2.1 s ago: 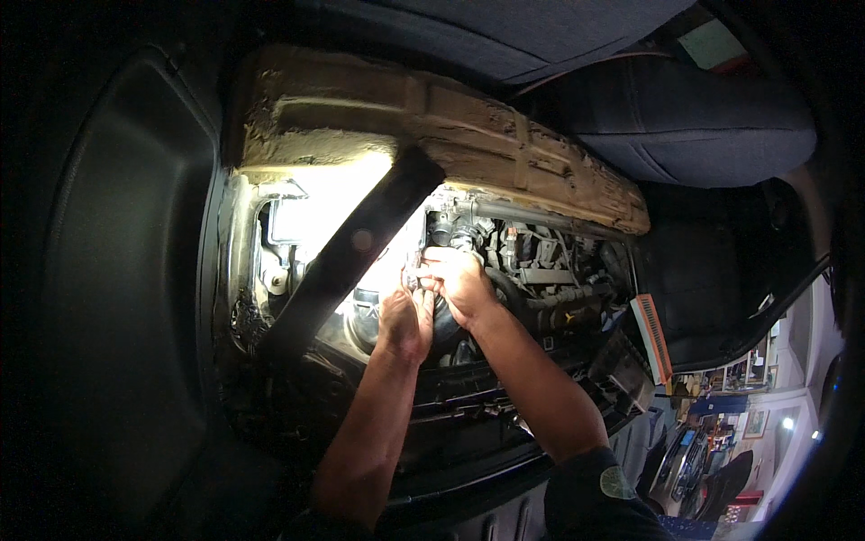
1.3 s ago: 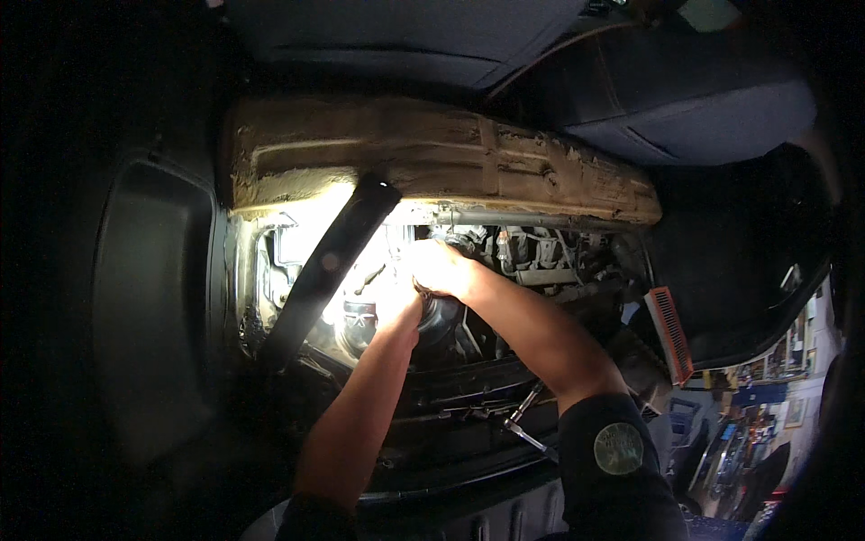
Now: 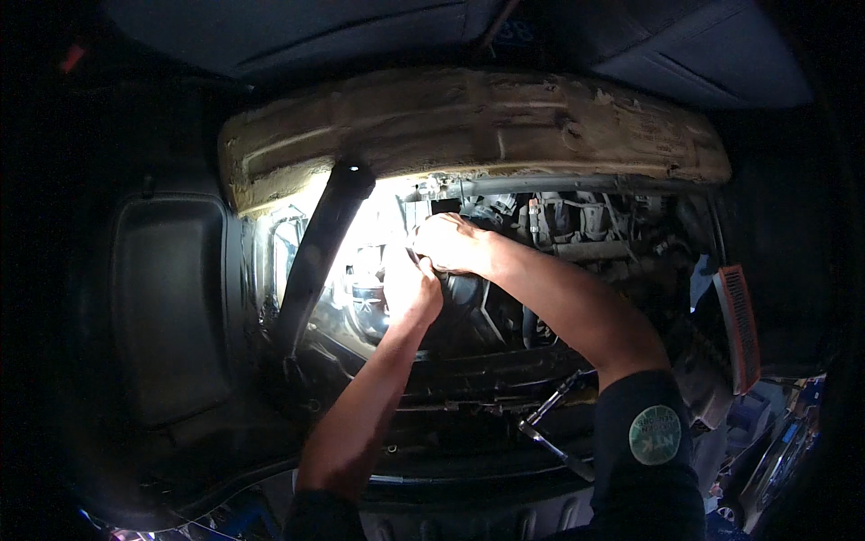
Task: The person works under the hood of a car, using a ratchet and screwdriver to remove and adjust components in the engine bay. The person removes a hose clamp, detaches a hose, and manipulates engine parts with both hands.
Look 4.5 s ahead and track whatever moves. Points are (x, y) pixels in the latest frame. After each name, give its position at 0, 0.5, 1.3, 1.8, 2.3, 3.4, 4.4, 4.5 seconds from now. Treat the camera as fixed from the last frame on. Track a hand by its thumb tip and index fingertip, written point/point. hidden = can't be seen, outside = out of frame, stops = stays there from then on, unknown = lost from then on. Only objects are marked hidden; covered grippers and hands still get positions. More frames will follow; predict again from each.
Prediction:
slim ratchet with long extension: (414, 254) (405, 254) (407, 259) (420, 265) (390, 269) (435, 431) (425, 407) (425, 407)
small dark bolt: hidden hidden hidden hidden hidden (540, 435) (531, 346) (526, 350)
left hand: (426, 265)/(407, 245) (424, 272)/(407, 245) (427, 271)/(413, 253) (442, 270)/(428, 263) (432, 299)/(419, 298) (415, 450)/(414, 424) (464, 212)/(472, 212) (464, 209)/(472, 209)
right hand: (424, 255)/(419, 248) (406, 256)/(405, 252) (413, 261)/(414, 255) (439, 262)/(432, 257) (477, 237)/(474, 229) (545, 441)/(546, 428) (528, 354)/(528, 344) (523, 359)/(523, 348)

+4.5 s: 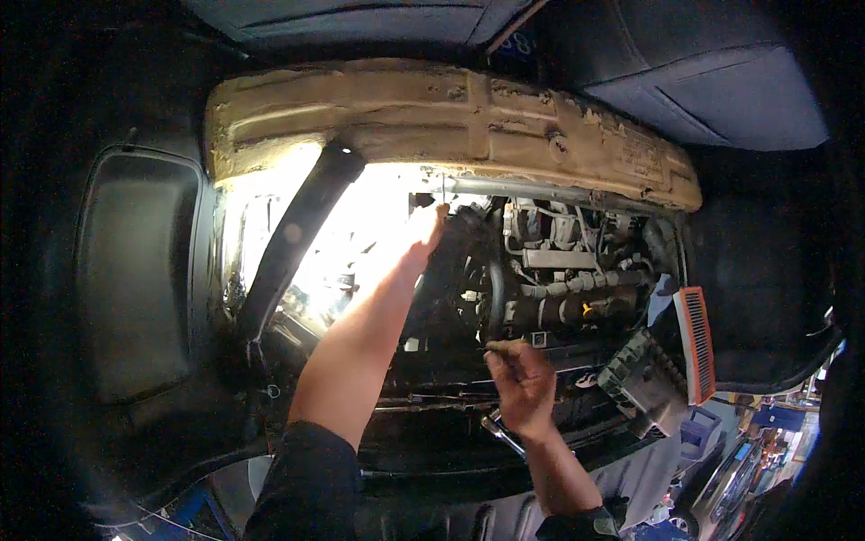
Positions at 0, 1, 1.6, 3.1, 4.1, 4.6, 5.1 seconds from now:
small dark bolt: (492, 348) (455, 364) (450, 364) (445, 365) hidden hidden hidden
right hand: (489, 357)/(490, 346) (453, 373)/(455, 356) (449, 374)/(452, 357) (443, 377)/(449, 356) (474, 229)/(498, 219) (464, 202)/(486, 206) (473, 200)/(482, 209)

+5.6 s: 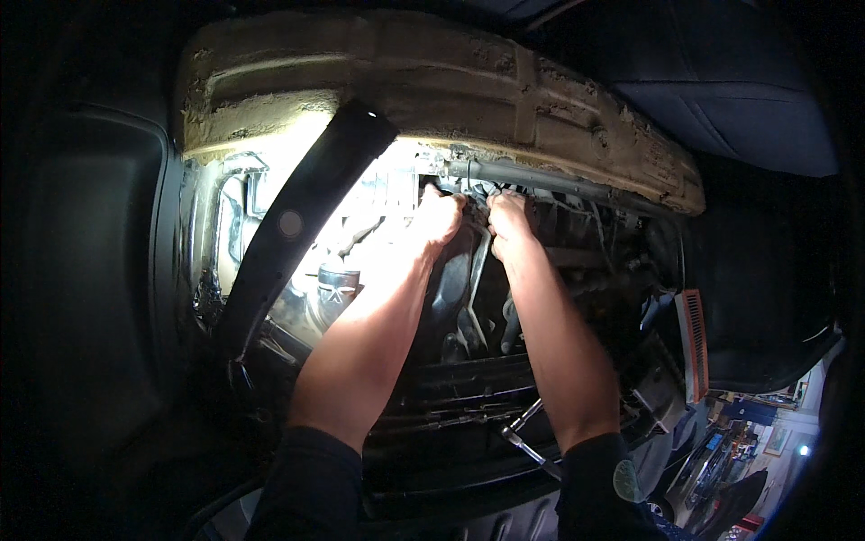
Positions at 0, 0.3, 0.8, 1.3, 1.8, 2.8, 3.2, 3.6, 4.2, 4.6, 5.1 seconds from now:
left hand: (462, 199)/(440, 196) (451, 209)/(448, 204) (461, 197)/(466, 204) (462, 194)/(466, 198) (460, 196)/(467, 195) (463, 202)/(462, 208) (449, 199)/(447, 210) (443, 195)/(435, 195) (471, 181)/(465, 177) (478, 180)/(474, 175) (466, 184)/(463, 181)
right hand: (489, 198)/(495, 198) (484, 199)/(494, 196) (482, 179)/(492, 181) (478, 182)/(483, 181) (476, 178)/(490, 185) (487, 208)/(485, 198) (482, 214)/(489, 201) (482, 214)/(496, 202) (480, 220)/(489, 210) stops

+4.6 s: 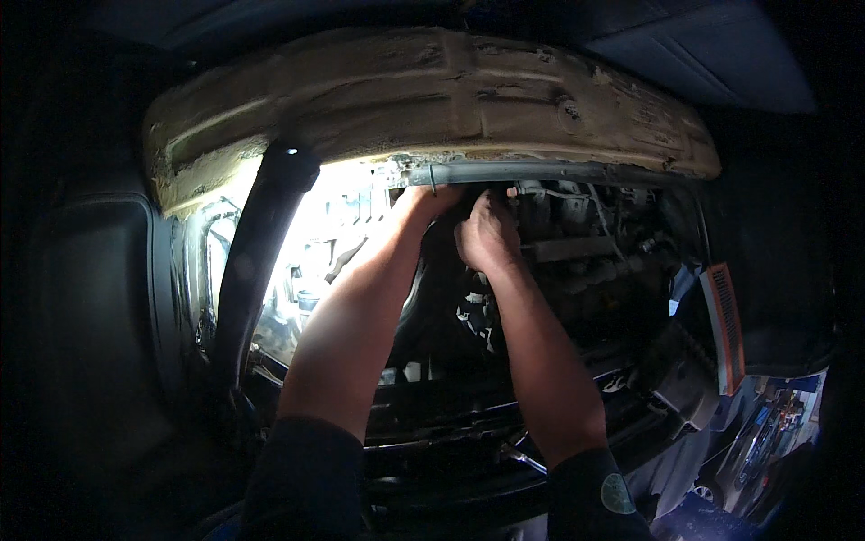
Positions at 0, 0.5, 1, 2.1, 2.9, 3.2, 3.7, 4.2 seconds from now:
yellow-handled screwdriver: hidden hidden hidden (562, 406) (603, 424) (615, 430) (582, 285) (527, 233)
left hand: (462, 180)/(460, 176) (455, 186)/(454, 183) (461, 181)/(460, 173) (465, 170)/(462, 156) (444, 173)/(440, 160) (441, 174)/(438, 162) (454, 175)/(449, 163) (458, 175)/(453, 161)
right hand: (465, 222)/(479, 209) (462, 222)/(476, 206) (468, 209)/(478, 201) (445, 452)/(423, 421) (561, 435)/(557, 411) (612, 448)/(612, 427) (599, 319)/(606, 281) (548, 276)/(537, 234)

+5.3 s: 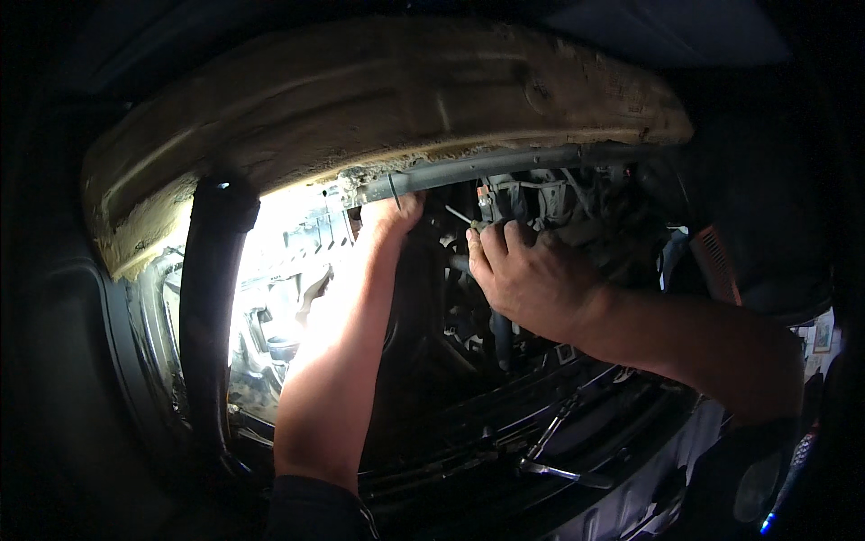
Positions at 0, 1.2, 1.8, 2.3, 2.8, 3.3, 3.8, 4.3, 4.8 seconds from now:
yellow-handled screwdriver: (476, 226) (471, 228) (476, 234) (476, 233) (478, 227) (494, 230) (493, 247) (487, 233) (504, 227)
left hand: (421, 182)/(410, 174) (425, 180)/(417, 170) (426, 180)/(417, 171) (430, 179)/(415, 167) (430, 179)/(416, 170) (429, 185)/(419, 174) (420, 189)/(419, 181) stops
right hand: (503, 264)/(482, 240) (495, 266)/(487, 228) (487, 263)/(485, 226) (480, 256)/(482, 218) (499, 260)/(488, 221) (504, 253)/(497, 216) (501, 272)/(504, 235) (513, 263)/(499, 223) (523, 249)/(518, 217)

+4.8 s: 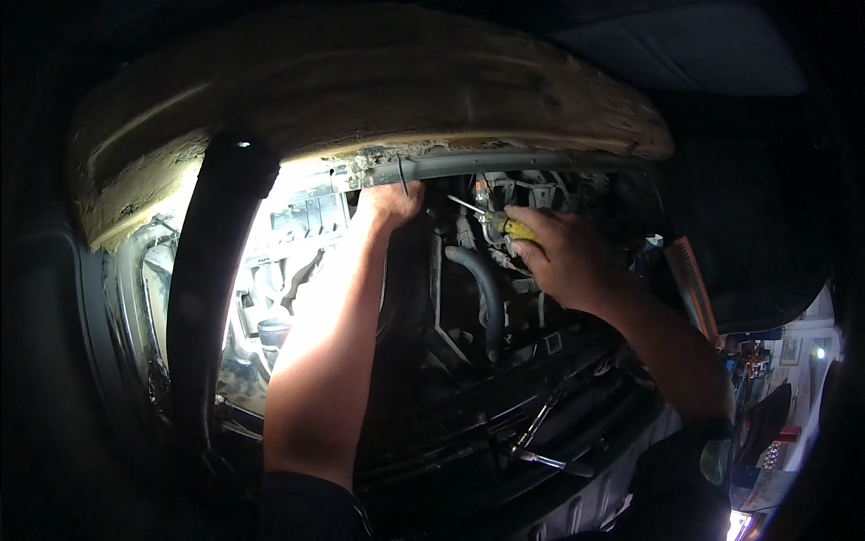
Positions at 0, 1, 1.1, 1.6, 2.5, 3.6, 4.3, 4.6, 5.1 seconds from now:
left hand: (410, 181)/(408, 179) (428, 184)/(414, 179) (428, 184)/(413, 177) (403, 181)/(398, 173) (390, 188)/(379, 178) (401, 182)/(408, 191) (405, 198)/(410, 208) (417, 194)/(420, 207) (415, 206)/(421, 194)
right hand: (517, 244)/(513, 213) (510, 218)/(512, 199) (512, 224)/(514, 204) (505, 253)/(509, 229) (505, 250)/(510, 233) (492, 246)/(496, 236) (513, 233)/(520, 223) stops

